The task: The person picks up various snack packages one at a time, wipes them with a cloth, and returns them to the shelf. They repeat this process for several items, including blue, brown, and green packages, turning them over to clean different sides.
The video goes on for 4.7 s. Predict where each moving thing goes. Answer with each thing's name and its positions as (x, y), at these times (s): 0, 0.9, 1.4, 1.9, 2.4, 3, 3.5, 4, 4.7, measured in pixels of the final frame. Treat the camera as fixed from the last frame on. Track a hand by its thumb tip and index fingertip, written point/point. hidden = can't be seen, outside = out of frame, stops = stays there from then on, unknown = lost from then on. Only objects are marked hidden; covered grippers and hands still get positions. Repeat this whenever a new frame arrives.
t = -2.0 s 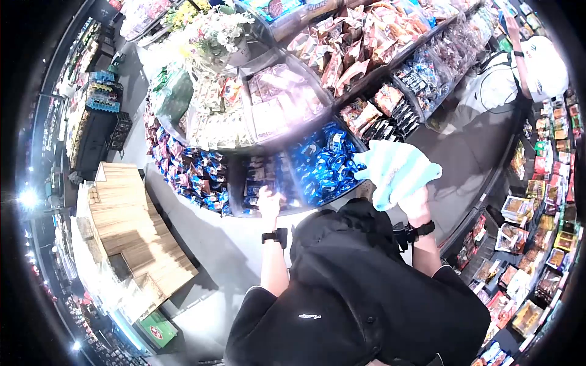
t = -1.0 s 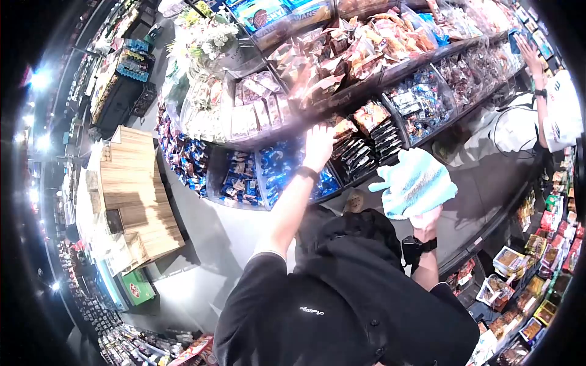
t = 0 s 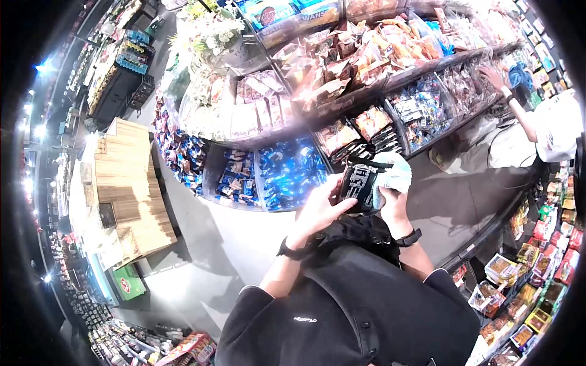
blue and white striped cloth: (395, 174) (414, 177) (428, 189) (429, 194) (394, 180) (406, 179) (428, 199) (430, 201) (413, 196)
black and orange snack packet: (361, 184) (342, 134) (339, 135) (339, 135) (339, 135) (339, 135) hidden hidden hidden
black and orange snack packet: hidden hidden (355, 156) (360, 153) (368, 159) (363, 194) (347, 147) (339, 134) (335, 133)
left hand: (354, 199)/(351, 173) (334, 141)/(337, 131) (357, 171)/(352, 167) (354, 161)/(348, 160) (364, 181)/(353, 166) (354, 205)/(354, 181) (348, 164)/(344, 154) (349, 158)/(347, 150) (329, 168)/(327, 163)
right hand: (377, 182)/(386, 168) (425, 189)/(437, 171) (430, 201)/(443, 189) (426, 200)/(436, 184) (383, 195)/(391, 167) (404, 173)/(402, 164) (436, 196)/(440, 182) (439, 203)/(441, 185) (435, 196)/(422, 180)

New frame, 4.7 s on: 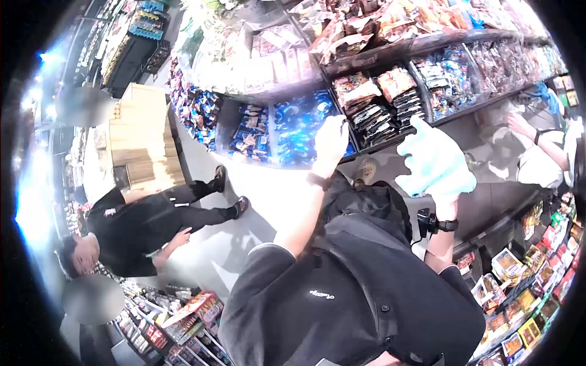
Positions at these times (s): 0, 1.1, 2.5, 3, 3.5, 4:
blue and white striped cloth: (434, 163) (285, 160) (207, 178) (218, 180) (216, 168) (219, 154)
small brown snack packet: hidden hidden (195, 170) (204, 172) (196, 165) (203, 138)
left hand: (346, 124)/(344, 119) (204, 125)/(201, 114) (192, 184)/(190, 169) (201, 183)/(202, 167) (196, 174)/(195, 160) (204, 149)/(194, 137)
right hand: (457, 167)/(445, 148) (298, 165)/(310, 148) (201, 180)/(210, 162) (213, 179)/(221, 164) (210, 169)/(218, 155) (211, 165)/(219, 145)

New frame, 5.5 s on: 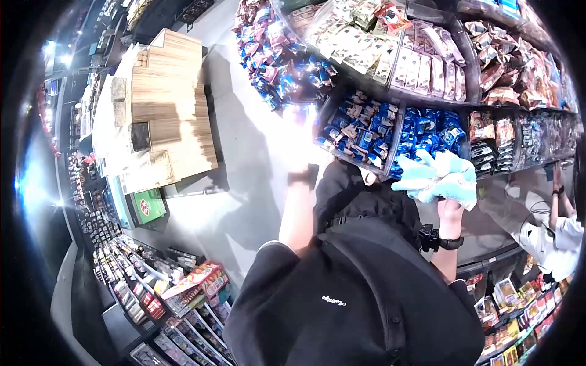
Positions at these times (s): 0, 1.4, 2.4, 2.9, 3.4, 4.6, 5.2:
blue and white striped cloth: (440, 178) (310, 158) (266, 118) (284, 136) (298, 148) (351, 196) (350, 179)
blue and brown snack packet: hidden (282, 84) (247, 116) (251, 130) (266, 146) hidden hidden
left hand: (312, 115)/(296, 108) (290, 88)/(280, 82) (245, 124)/(246, 109) (244, 137)/(255, 121) (261, 148)/(278, 136) (277, 91)/(270, 80) (255, 74)/(249, 66)
right hand: (454, 182)/(454, 163) (312, 167)/(327, 150) (255, 131)/(273, 110) (271, 136)/(293, 119) (280, 147)/(297, 128) (357, 202)/(367, 186) (364, 194)/(371, 178)

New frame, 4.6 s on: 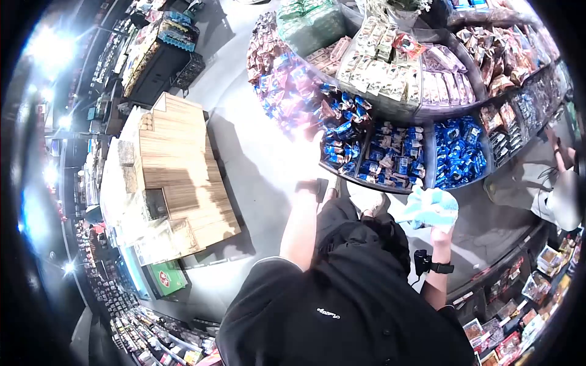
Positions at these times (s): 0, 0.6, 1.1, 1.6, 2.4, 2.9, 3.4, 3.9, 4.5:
blue and white striped cloth: (428, 208) (412, 199) (377, 170) (334, 147) (300, 129) (351, 143) hidden hidden hidden
blue and pink snack packet: hidden hidden hidden (285, 106) (272, 120) (297, 102) (303, 98) hidden hidden
left hand: (321, 132)/(311, 122) (294, 118)/(286, 111) (291, 118)/(286, 109) (280, 110)/(282, 97) (267, 124)/(273, 107) (292, 105)/(295, 97) (307, 101)/(299, 92) (302, 102)/(298, 96) (360, 96)/(368, 77)
right hand: (436, 210)/(438, 194) (430, 206)/(429, 192) (409, 191)/(393, 166) (315, 149)/(322, 137) (284, 132)/(307, 112) (364, 144)/(365, 125) unknown

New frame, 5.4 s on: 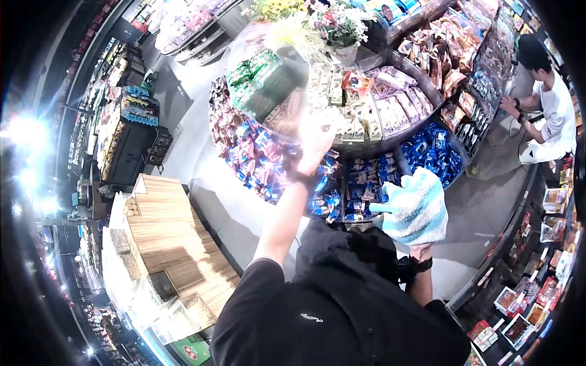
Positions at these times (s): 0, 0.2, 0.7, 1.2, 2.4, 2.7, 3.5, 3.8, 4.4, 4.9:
blue and white striped cloth: hidden hidden hidden hidden hidden hidden hidden (377, 186) (425, 204) (401, 200)
cream wafer bar packet: (327, 122) (323, 122) (366, 167) (384, 202) (317, 126) (318, 122) (318, 122) (318, 122) hidden hidden
cream wafer bar packet: hidden hidden (336, 125) (336, 125) (336, 125) (335, 125) (340, 139) (371, 191) (327, 134) (324, 128)
left hand: (334, 119)/(331, 110) (328, 121)/(325, 117) (358, 193)/(343, 173) (370, 218)/(376, 201) (323, 133)/(316, 136) (334, 136)/(337, 149) (336, 153)/(340, 147) (365, 215)/(363, 217) (334, 147)/(339, 152) (342, 158)/(340, 167)

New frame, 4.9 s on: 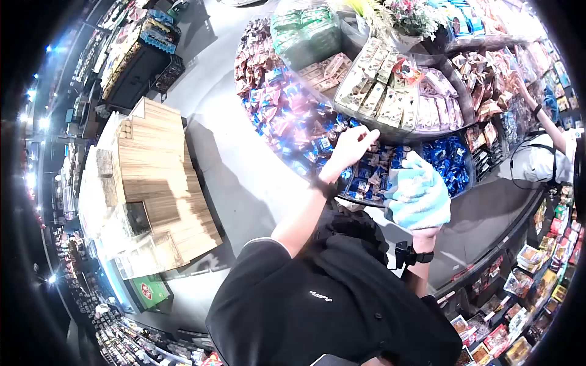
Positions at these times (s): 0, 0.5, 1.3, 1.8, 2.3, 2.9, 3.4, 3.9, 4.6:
blue and white striped cloth: (418, 194) (376, 165) (277, 103) (253, 73) (249, 62) (276, 98) (281, 122) (279, 123) (260, 104)
left hand: (376, 134)/(370, 142) (352, 180)/(359, 162) (254, 102)/(257, 96) (235, 92)/(244, 68) (243, 75)/(243, 56) (239, 112)/(252, 92) (252, 56)/(248, 49) (259, 58)/(256, 57) (244, 98)/(245, 88)
right hand: (437, 205)/(432, 187) (391, 168)/(378, 156) (303, 118)/(313, 101) (255, 84)/(259, 78) (267, 107)/(272, 103) (272, 132)/(283, 122) (289, 137)/(289, 114) (276, 140)/(287, 121) (248, 105)/(274, 93)

